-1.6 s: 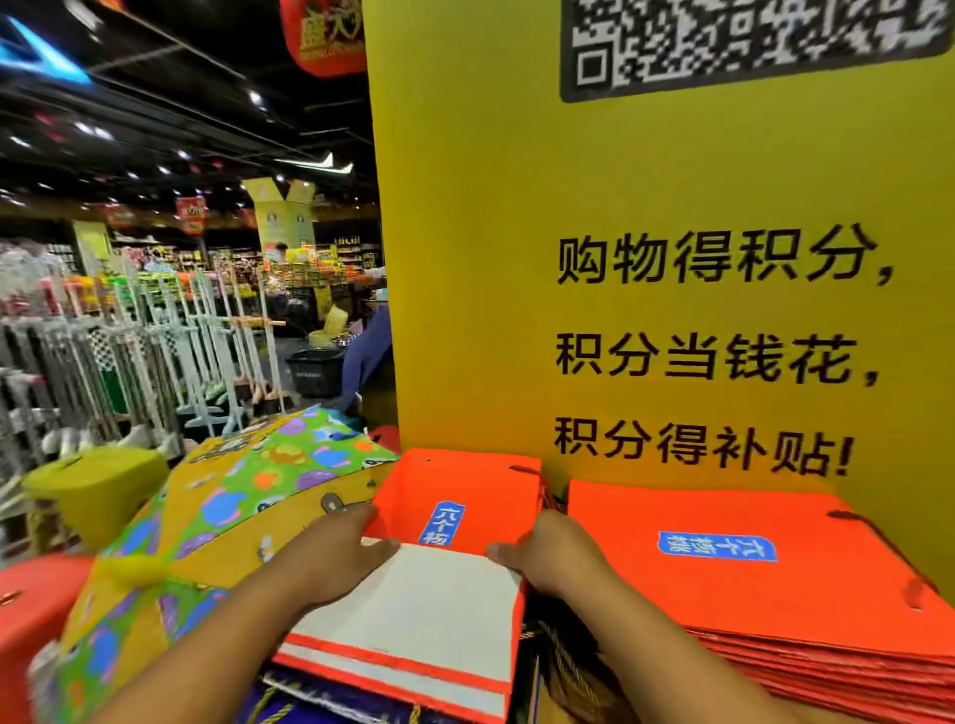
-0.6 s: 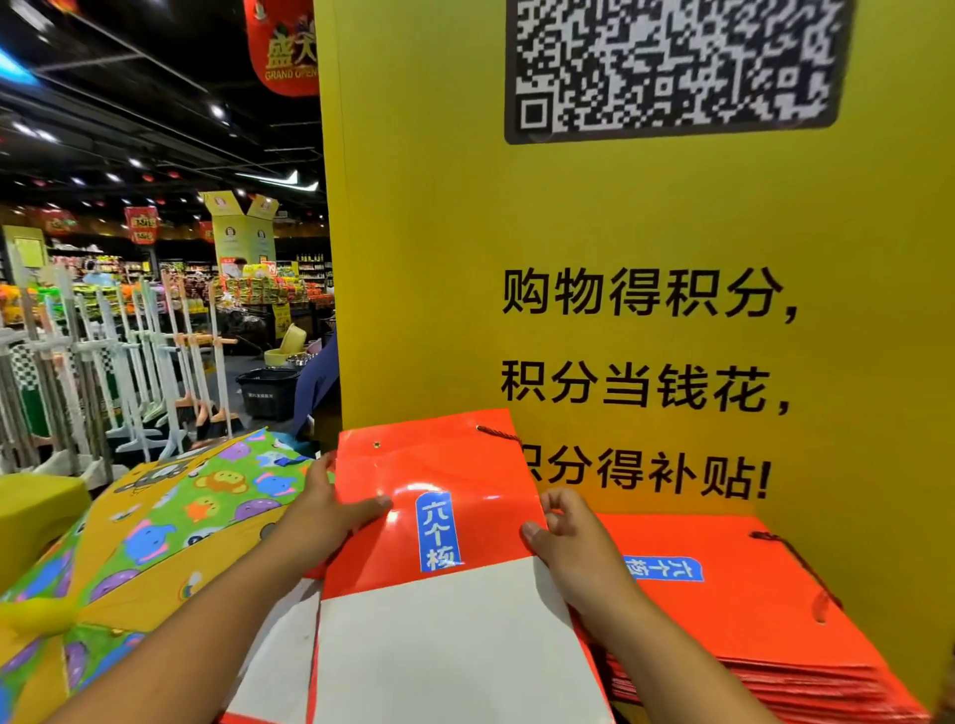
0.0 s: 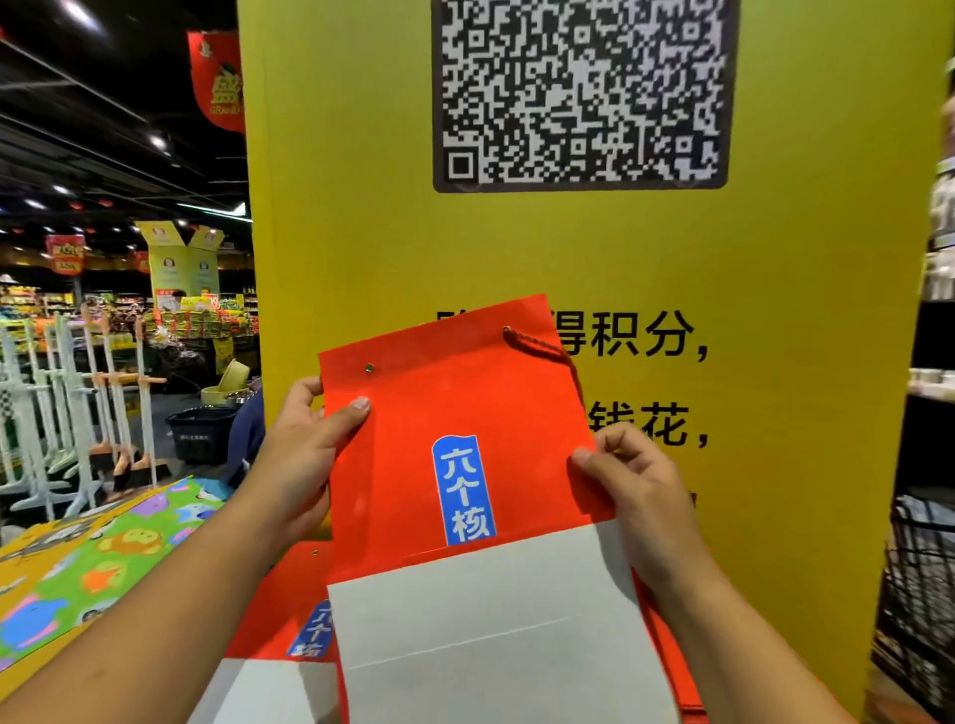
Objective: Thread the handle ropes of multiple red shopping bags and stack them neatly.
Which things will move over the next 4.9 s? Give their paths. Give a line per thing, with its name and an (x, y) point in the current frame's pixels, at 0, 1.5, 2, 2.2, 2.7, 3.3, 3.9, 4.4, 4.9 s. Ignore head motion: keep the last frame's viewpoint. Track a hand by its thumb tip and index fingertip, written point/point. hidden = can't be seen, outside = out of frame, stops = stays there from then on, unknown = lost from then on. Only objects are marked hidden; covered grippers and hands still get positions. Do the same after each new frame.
red paper shopping bag with rope handles: (477, 545) (569, 698) (556, 676) (563, 689) (566, 681) (545, 703) (545, 713) (543, 713) (537, 698)
left hand: (366, 403)/(351, 381) (505, 576)/(497, 531) (513, 581)/(502, 538) (513, 583)/(500, 538) (514, 577)/(502, 528) (493, 550)/(499, 528) (483, 547)/(488, 537) (471, 555)/(490, 540) (502, 565)/(491, 535)
right hand: (573, 454)/(584, 460) (646, 552)/(649, 561) (629, 439)/(608, 443) (635, 392)/(602, 399) (568, 423)/(555, 422) (507, 555)/(501, 549) (502, 564)/(501, 560) (494, 562)/(494, 559) (511, 536)/(504, 536)

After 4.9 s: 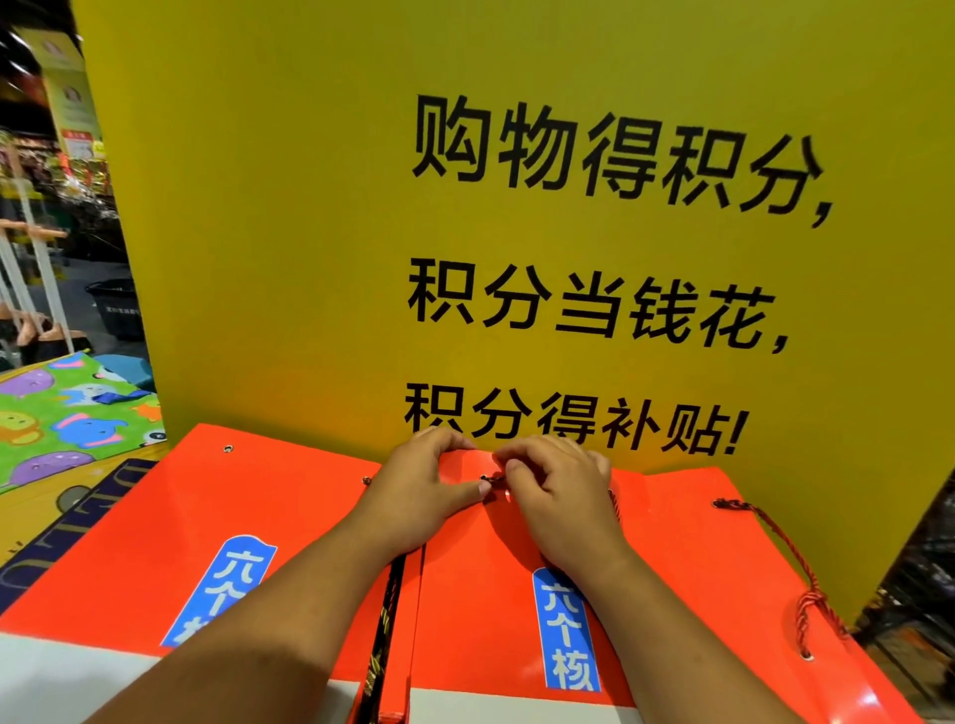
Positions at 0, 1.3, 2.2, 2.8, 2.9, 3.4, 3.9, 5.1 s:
red paper shopping bag with rope handles: (534, 664) (547, 656) (551, 656) (554, 663) (557, 657) (575, 659) (568, 660) (566, 660)
left hand: (492, 490)/(480, 452) (498, 471)/(504, 466) (488, 461)/(499, 451) (501, 466)/(497, 452) (491, 467)/(488, 448) (497, 462)/(492, 433) (489, 466)/(484, 443) (491, 462)/(485, 454)
right hand: (510, 456)/(498, 453) (523, 473)/(508, 448) (520, 456)/(517, 454) (551, 436)/(547, 431) (589, 406)/(581, 402) (687, 346)/(670, 353) (551, 446)/(546, 452) (624, 381)/(670, 421)

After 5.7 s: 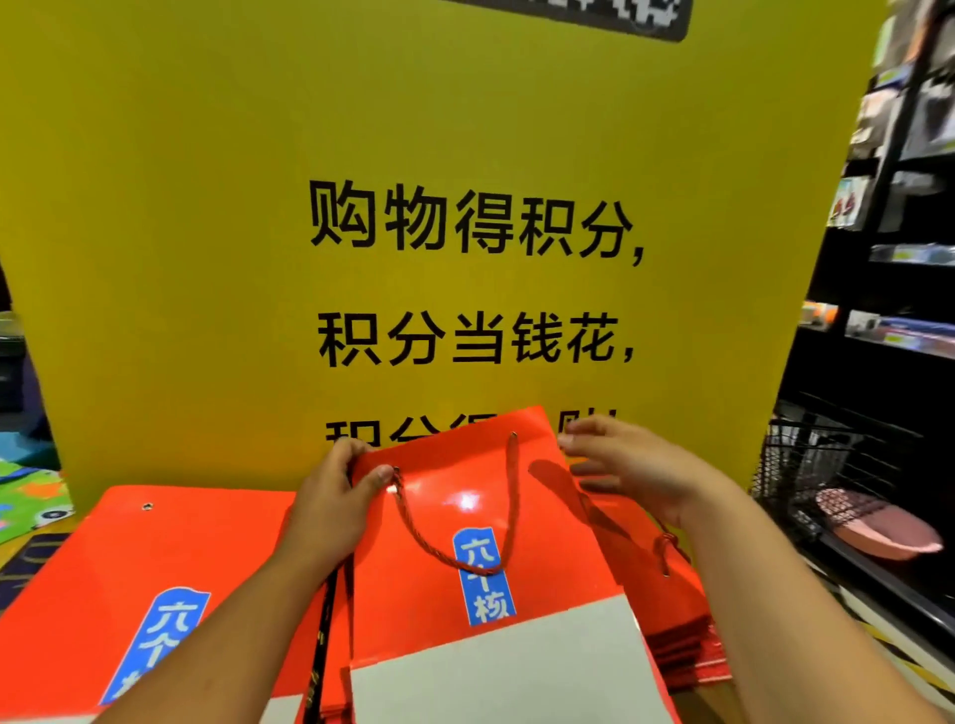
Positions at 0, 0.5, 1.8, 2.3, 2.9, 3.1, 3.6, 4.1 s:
red paper shopping bag with rope handles: (486, 612) (585, 553) (440, 637) (441, 641) (440, 651) (440, 653) (440, 629) (413, 668)
left hand: (388, 468)/(376, 462) (422, 483)/(417, 434) (362, 507)/(408, 462) (467, 560)/(468, 530) (401, 520)/(423, 512) (452, 545)/(458, 516) (456, 526)/(454, 529) (422, 568)/(419, 573)
right hand: (553, 439)/(554, 437) (603, 418)/(580, 414) (536, 514)/(537, 512) (486, 519)/(476, 502) (494, 535)/(498, 532) (490, 540)/(485, 524) (492, 518)/(491, 492) (473, 568)/(484, 497)

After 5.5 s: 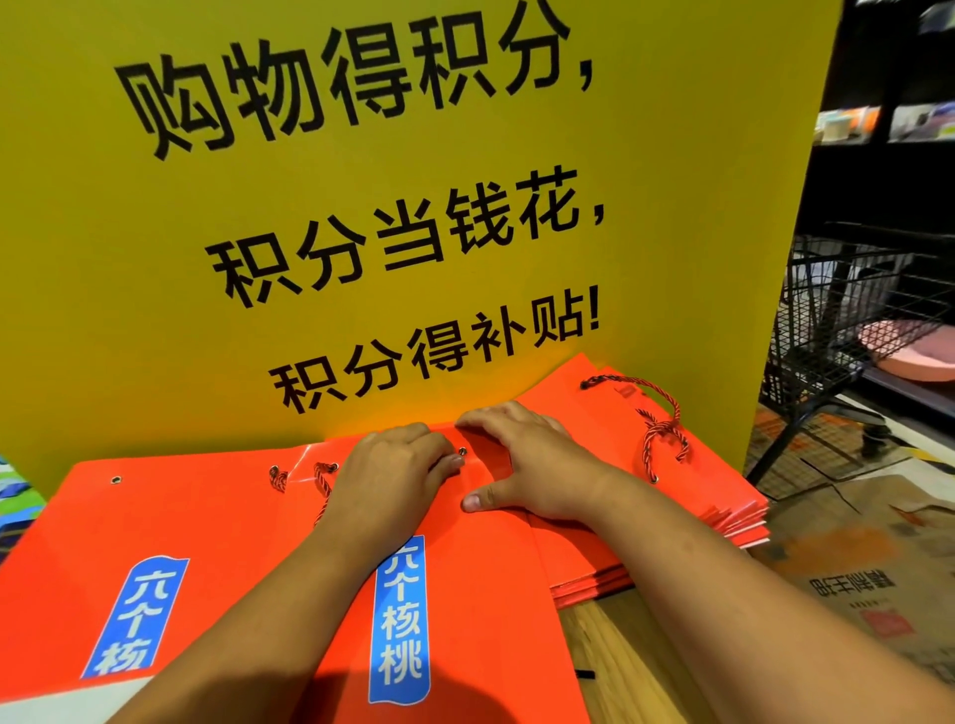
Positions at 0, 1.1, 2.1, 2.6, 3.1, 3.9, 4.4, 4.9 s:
red paper shopping bag with rope handles: (410, 620) (440, 552) (424, 585) (428, 573) (433, 571) (439, 575) (427, 569) (423, 569)
left hand: (462, 456)/(451, 462) (458, 485)/(432, 472) (481, 476)/(439, 451) (481, 469)/(446, 433) (471, 454)/(452, 412) (447, 455)/(441, 446) (386, 413)/(376, 476) (350, 407)/(355, 429)
right hand: (460, 505)/(453, 417) (479, 391)/(455, 392) (467, 391)/(456, 399) (569, 278)/(557, 280) (548, 255)/(546, 235) (488, 442)/(491, 420) (489, 438)/(487, 421) (479, 430)/(484, 420)

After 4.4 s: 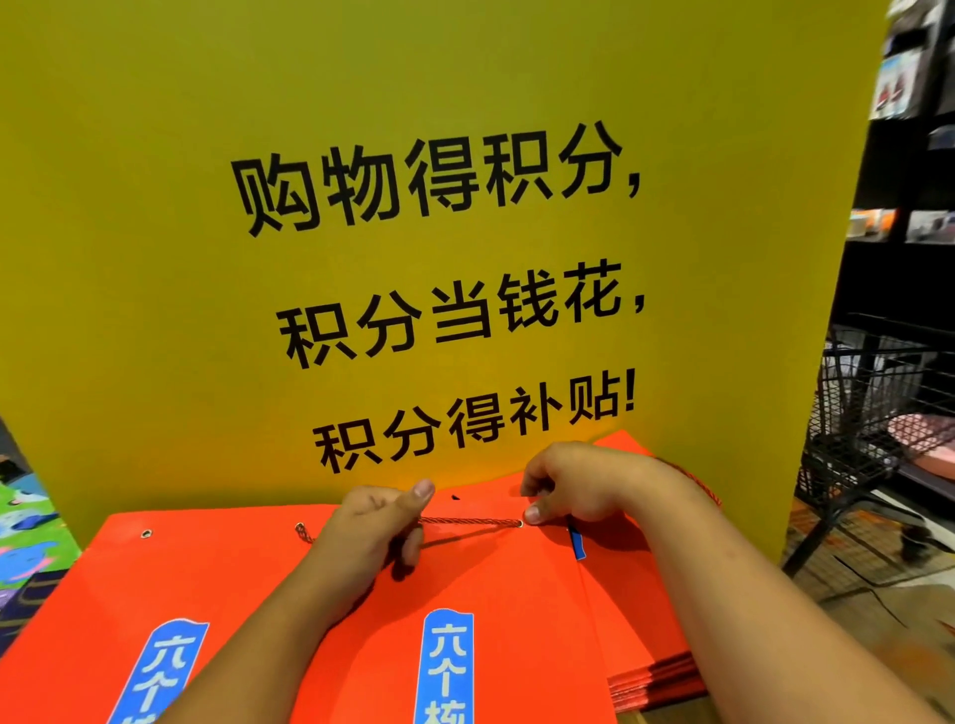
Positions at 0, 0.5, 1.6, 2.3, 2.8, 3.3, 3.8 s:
red paper shopping bag with rope handles: (455, 657) (452, 657) (587, 546) (506, 572) (511, 582) (503, 588) (496, 574)
left hand: (432, 486)/(412, 549) (399, 478)/(395, 497) (375, 455)/(394, 471) (471, 562)/(423, 489) (479, 567)/(425, 501) (482, 572)/(429, 501) (354, 571)/(355, 534)
right hand: (522, 516)/(519, 496) (513, 506)/(518, 496) (787, 477)/(766, 487) (673, 514)/(691, 508) (570, 526)/(585, 454) (567, 534)/(582, 461) (570, 504)/(560, 457)

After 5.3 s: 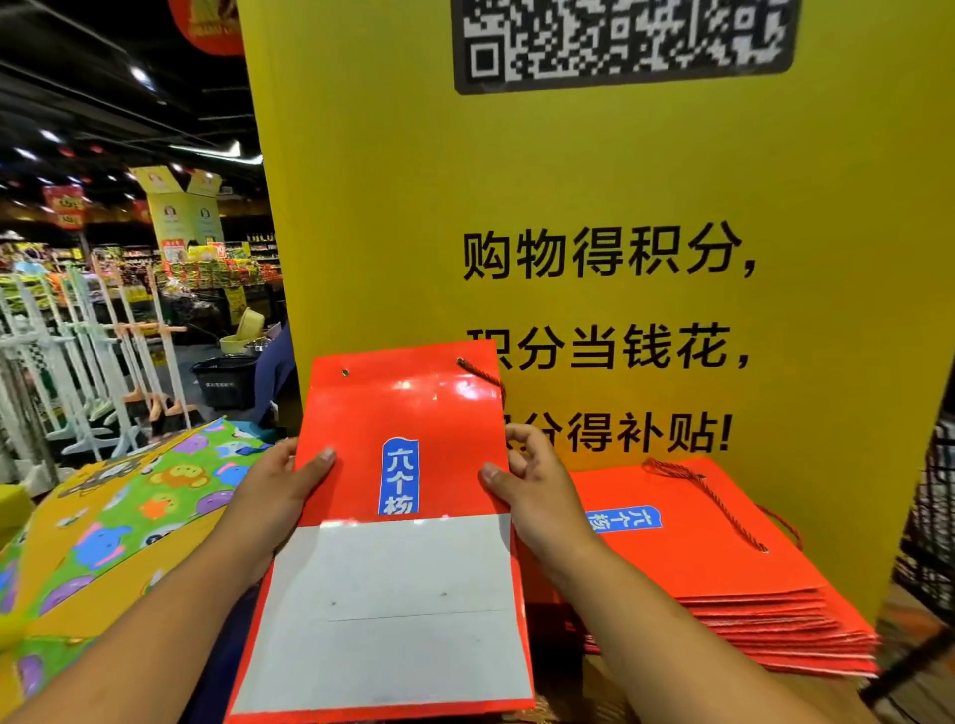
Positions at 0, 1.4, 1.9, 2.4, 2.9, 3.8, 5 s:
red paper shopping bag with rope handles: (400, 530) (589, 597) (595, 611) (582, 604) (581, 620) (577, 614) (585, 608)
left hand: (334, 450)/(334, 446) (533, 478)/(523, 442) (533, 494)/(525, 468) (513, 483)/(523, 469) (516, 483)/(526, 471) (539, 487)/(529, 462) (528, 473)/(540, 463)
right hand: (484, 474)/(488, 440) (692, 465)/(695, 469) (613, 325)/(587, 325) (535, 474)/(532, 473) (539, 482)/(534, 480) (551, 460)/(540, 466) (550, 458)/(539, 458)

